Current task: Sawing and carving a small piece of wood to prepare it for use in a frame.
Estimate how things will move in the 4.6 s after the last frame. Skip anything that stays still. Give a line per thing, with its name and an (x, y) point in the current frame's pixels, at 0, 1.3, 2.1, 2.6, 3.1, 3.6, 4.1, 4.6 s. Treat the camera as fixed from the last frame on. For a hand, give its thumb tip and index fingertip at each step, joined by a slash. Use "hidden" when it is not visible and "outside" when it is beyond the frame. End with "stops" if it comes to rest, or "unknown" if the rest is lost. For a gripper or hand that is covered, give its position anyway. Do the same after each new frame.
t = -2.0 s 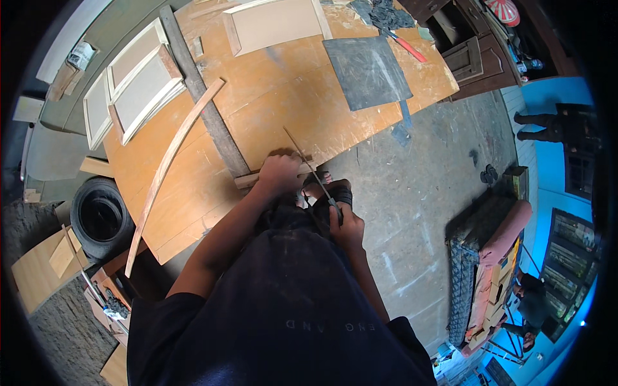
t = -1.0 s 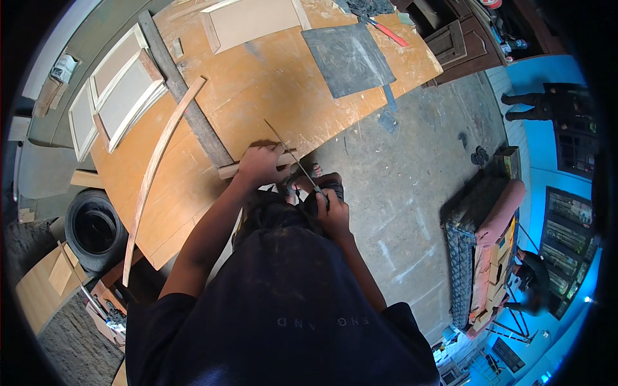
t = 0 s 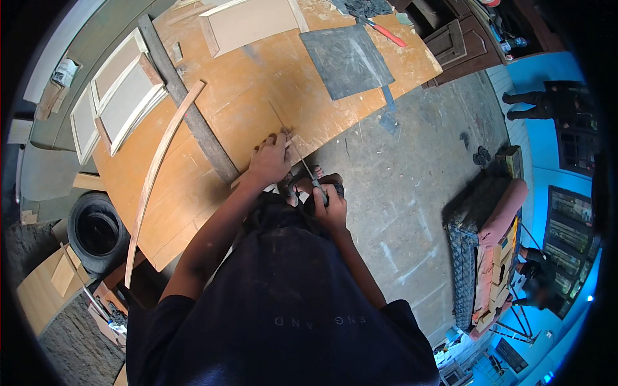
narrow hand saw with dark handle: (302, 160) (315, 194) (298, 182) (296, 173) (296, 159) (299, 156) (299, 159) (298, 161)
short light wood strip: (263, 160) (269, 161) (269, 171) (269, 174) hidden hidden hidden hidden
left hand: (287, 156)/(282, 134) (286, 155)/(275, 145) (291, 169)/(296, 147) (289, 173)/(294, 151) stops
right hand: (316, 189)/(318, 189) (309, 210)/(312, 206) (293, 215)/(292, 215) (296, 210)/(294, 213) (291, 197)/(289, 201) (293, 194)/(291, 198) (294, 198)/(291, 200) (292, 202)/(290, 206)

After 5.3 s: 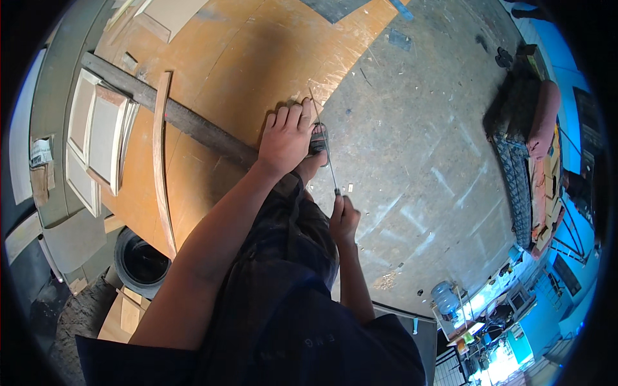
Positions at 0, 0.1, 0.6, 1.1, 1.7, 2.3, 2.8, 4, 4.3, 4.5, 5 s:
narrow hand saw with dark handle: (328, 157) (321, 131) (321, 129) (323, 135) (315, 103) (322, 118) (318, 104) (330, 146) (314, 96) (331, 160) (329, 150)
right hand: (335, 191)/(334, 198) (330, 171)/(331, 175) (332, 170)/(331, 176) (331, 173)/(331, 178) (324, 154)/(325, 160) (332, 163)/(331, 174) (330, 151)/(327, 159) (340, 179)/(336, 187) (328, 141)/(323, 148) (340, 192)/(335, 202) (336, 186)/(332, 193)

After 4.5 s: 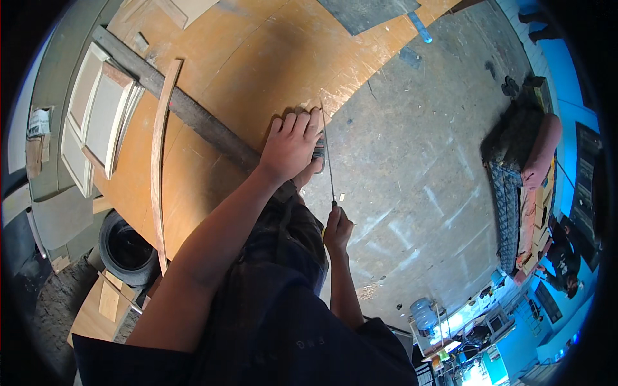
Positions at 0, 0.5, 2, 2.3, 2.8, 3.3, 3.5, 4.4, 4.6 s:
narrow hand saw with dark handle: (330, 169) (329, 159) (330, 154) (324, 101) (325, 107) (330, 157) (327, 159) (335, 167) (331, 141)
right hand: (335, 202)/(329, 211) (333, 195)/(327, 202) (336, 190)/(330, 197) (330, 149)/(324, 159) (330, 152)/(323, 161) (334, 195)/(326, 205) (337, 204)/(331, 212) (344, 206)/(337, 219) (339, 179)/(333, 192)

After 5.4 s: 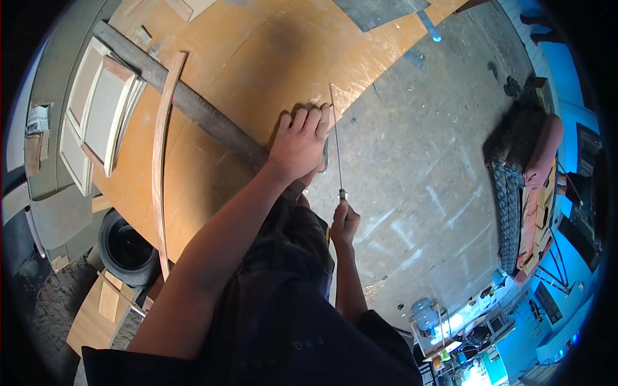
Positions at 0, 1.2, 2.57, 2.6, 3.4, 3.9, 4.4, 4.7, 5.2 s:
narrow hand saw with dark handle: (339, 156) (334, 105) (342, 121) (341, 121) (336, 135) (332, 118) (336, 156) (340, 161) (340, 169)
left hand: (318, 146)/(325, 108) (324, 138)/(326, 107) (323, 152)/(334, 118) (323, 152)/(333, 118) (325, 141)/(327, 111) (325, 136)/(327, 108) stops
right hand: (341, 193)/(336, 208) (340, 158)/(334, 176) (338, 163)/(328, 173) (337, 163)/(328, 173) (339, 173)/(331, 185) (339, 163)/(333, 182) (338, 195)/(326, 213) (349, 203)/(341, 221) (343, 202)/(336, 217)

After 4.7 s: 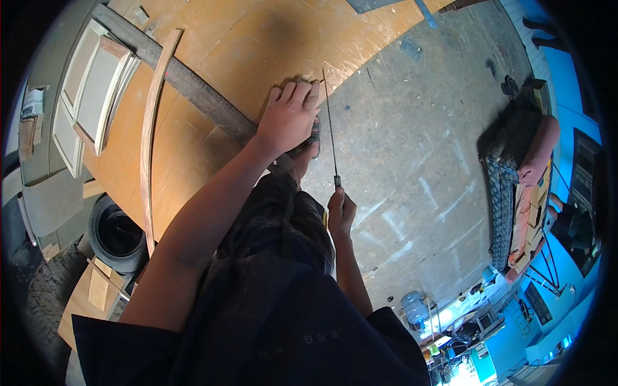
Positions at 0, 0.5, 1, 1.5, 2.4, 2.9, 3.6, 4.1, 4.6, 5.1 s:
narrow hand saw with dark handle: (333, 143) (332, 151) (334, 148) (332, 145) (352, 108) (424, 97) (370, 13) (296, 4) outside outside
short light wood strip: (291, 115) (292, 115) (295, 115) (294, 116) (294, 116) (293, 107) (277, 71) (295, 50) outside outside
left hand: (317, 112)/(319, 84) (317, 112)/(319, 84) (319, 114)/(320, 87) (319, 113)/(321, 85) (317, 112)/(320, 84) (315, 101)/(313, 76) (261, 17)/(284, 39) (266, 6)/(284, 32) outside unknown
right hand: (341, 186)/(332, 204) (334, 185)/(327, 200) (336, 184)/(329, 199) (337, 182)/(331, 198) (353, 150)/(342, 168) (404, 144)/(387, 164) (391, 71)/(395, 90) (330, 38)/(339, 31) outside outside

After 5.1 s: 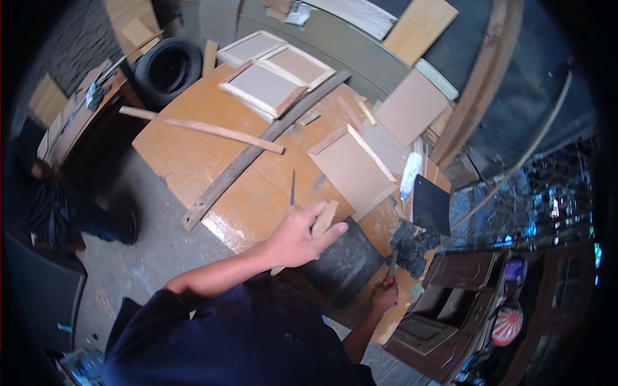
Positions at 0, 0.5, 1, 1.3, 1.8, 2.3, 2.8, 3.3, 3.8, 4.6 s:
short light wood strip: (307, 235) (330, 234) (357, 248) (356, 258) (357, 268) (359, 266) (349, 272) (352, 277) (342, 287) (328, 259)
knife with red handle: (391, 273) (408, 257) (356, 263) (360, 277) (360, 282) (365, 279) (380, 276) (372, 278) (430, 257) (388, 291)
left hand: (342, 225)/(327, 230) (359, 239)/(351, 234) (360, 265)/(361, 260) (357, 276)/(364, 271) (359, 283)/(367, 276) (357, 278)/(361, 274) (349, 281)/(360, 274) (352, 281)/(365, 279) (344, 285)/(337, 285) (347, 220)/(322, 253)
right hand: (385, 283)/(392, 281) (396, 257)/(398, 254) (351, 282)/(377, 259) (353, 291)/(378, 267) (349, 292)/(381, 280) (356, 287)/(385, 277) (374, 280)/(395, 280) (362, 284)/(388, 278) (423, 262)/(424, 269) (384, 294)/(380, 299)

